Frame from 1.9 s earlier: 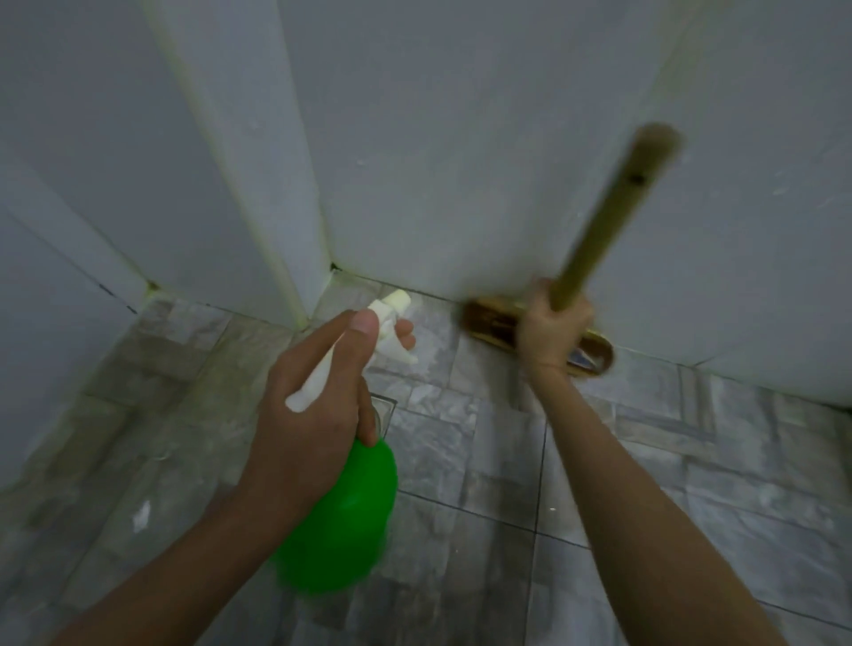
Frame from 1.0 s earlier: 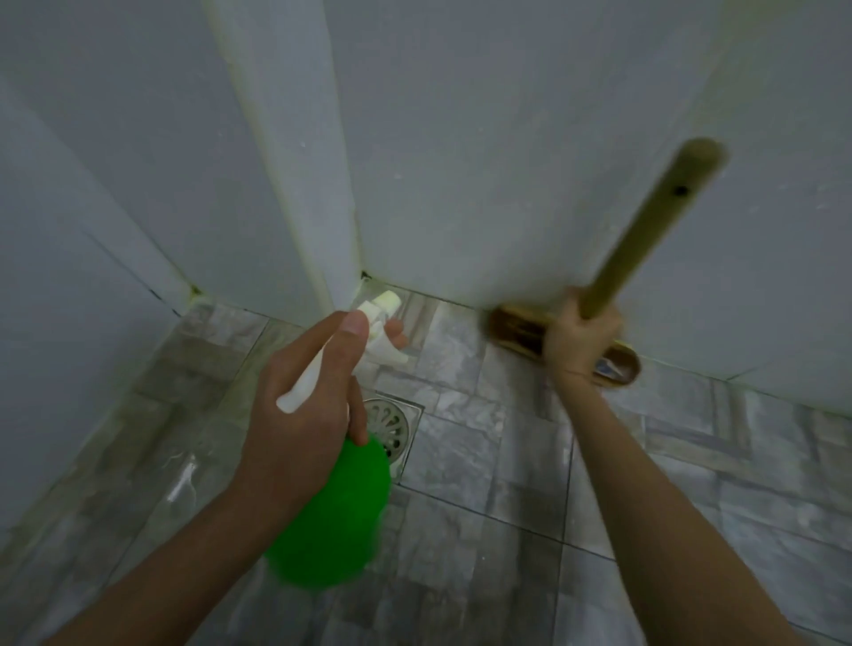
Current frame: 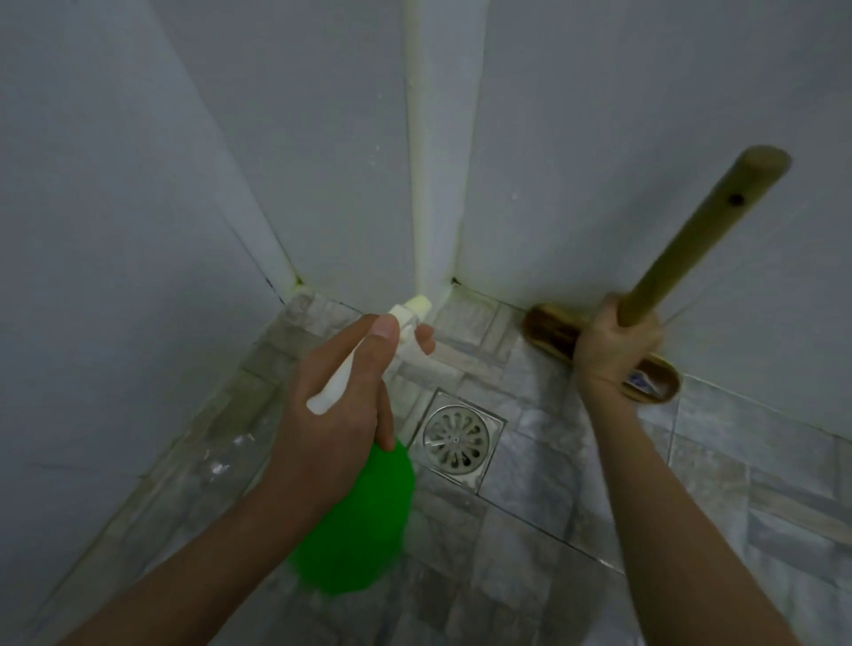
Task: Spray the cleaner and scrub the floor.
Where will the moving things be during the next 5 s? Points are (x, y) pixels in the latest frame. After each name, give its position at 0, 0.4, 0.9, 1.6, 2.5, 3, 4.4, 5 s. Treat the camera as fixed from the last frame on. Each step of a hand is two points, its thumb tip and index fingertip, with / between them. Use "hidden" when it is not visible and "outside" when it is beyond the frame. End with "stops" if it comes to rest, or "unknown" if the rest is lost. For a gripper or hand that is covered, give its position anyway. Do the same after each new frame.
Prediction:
green spray bottle with white trigger: (365, 493) (386, 591) outside outside outside outside outside outside
wooden long-handled scrub brush: (636, 304) (598, 294) (696, 479) (663, 554) (516, 338) (509, 354) (815, 560) outside
left hand: (378, 319)/(434, 337) (410, 360)/(464, 381) (552, 520)/(593, 495) (503, 462)/(506, 499) (330, 424)/(379, 447) (279, 415)/(332, 446) (710, 597)/(700, 578) outside
right hand: (613, 290)/(603, 312) (562, 305)/(580, 322) (741, 519)/(666, 486) (660, 585)/(665, 517) (494, 375)/(520, 329) (503, 399)/(524, 339) (814, 612)/(825, 523) outside

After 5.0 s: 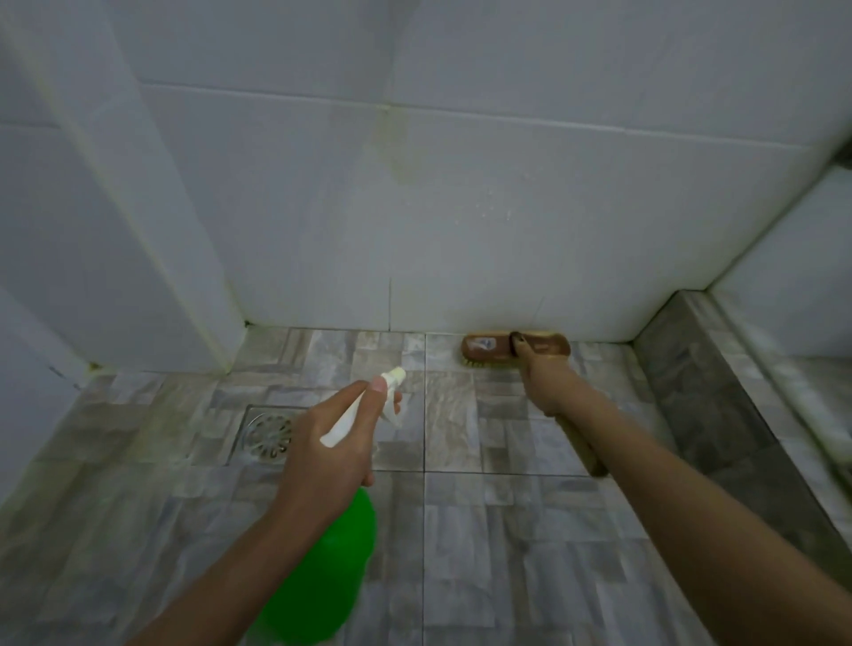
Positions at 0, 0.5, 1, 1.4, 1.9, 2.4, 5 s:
green spray bottle with white trigger: (335, 535) (373, 496) (397, 483) (409, 476) (416, 460) (404, 458) outside
wooden long-handled scrub brush: (519, 349) (544, 381) (573, 348) (589, 342) (606, 364) (620, 399) (658, 525)
left hand: (378, 382)/(401, 403) (397, 368)/(423, 385) (418, 363)/(444, 376) (429, 362)/(450, 371) (432, 355)/(454, 350) (421, 340)/(441, 352) (529, 533)/(559, 543)
right hand: (523, 366)/(518, 332) (551, 409)/(546, 364) (579, 372)/(573, 335) (599, 361)/(585, 328) (618, 389)/(607, 350) (639, 436)/(621, 391) (674, 601)/(660, 530)

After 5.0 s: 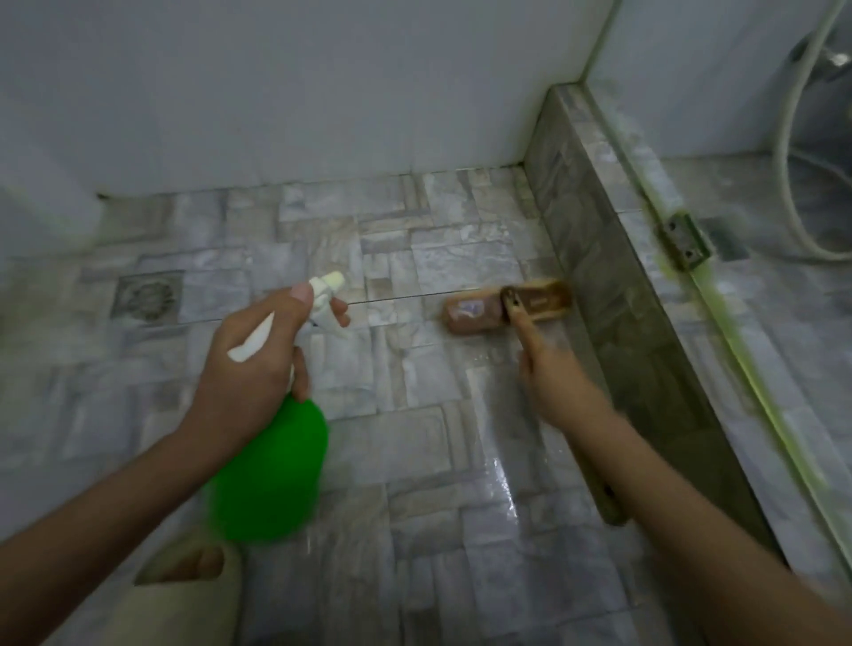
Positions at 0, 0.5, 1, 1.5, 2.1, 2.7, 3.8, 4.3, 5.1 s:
green spray bottle with white trigger: (280, 446) outside outside outside outside outside outside outside outside
wooden long-handled scrub brush: (514, 309) (410, 346) (370, 389) (203, 504) outside outside (140, 286) (161, 271) (167, 274)
left hand: (306, 280)/(348, 293) (48, 412)/(138, 381) outside/(50, 494) outside outside outside outside outside outside
right hand: (527, 368)/(512, 311) (429, 385)/(410, 330) (391, 424)/(368, 366) (253, 533)/(191, 480) (18, 453)/outside outside (175, 320)/(136, 270) (188, 307)/(158, 257) (197, 307)/(160, 256)

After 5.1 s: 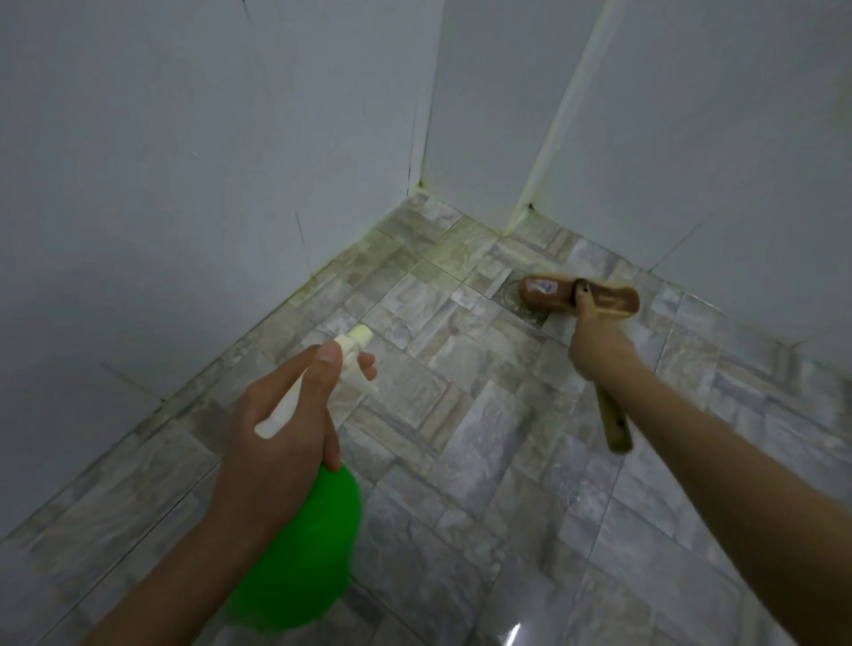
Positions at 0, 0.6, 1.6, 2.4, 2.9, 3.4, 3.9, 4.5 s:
green spray bottle with white trigger: (314, 517) (332, 536) outside outside outside outside outside outside
wooden long-handled scrub brush: (583, 298) (575, 285) (353, 516) (720, 610) outside outside outside outside
left hand: (325, 344)/(376, 356) (352, 350)/(402, 363) (78, 610)/(182, 577) outside outside outside outside outside
right hand: (584, 335)/(587, 283) (577, 324)/(576, 273) (413, 567)/(366, 505) outside/(735, 621) outside outside outside outside

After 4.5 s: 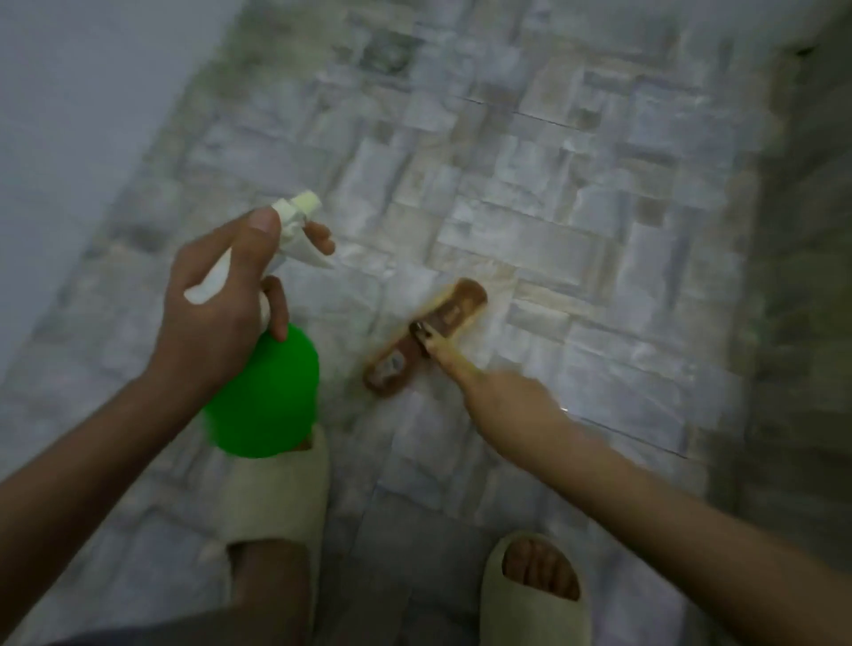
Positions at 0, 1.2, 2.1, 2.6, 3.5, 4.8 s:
green spray bottle with white trigger: (270, 370) outside outside outside outside outside
wooden long-handled scrub brush: (429, 338) (205, 369) (61, 300) (101, 245) (206, 99) (223, 140)
left hand: (262, 218)/(296, 259) outside outside outside outside outside
right hand: (472, 380)/(430, 320) (277, 381)/(188, 353) (108, 332)/(58, 284) (111, 290)/(105, 229) (208, 141)/(209, 80) (234, 186)/(223, 127)

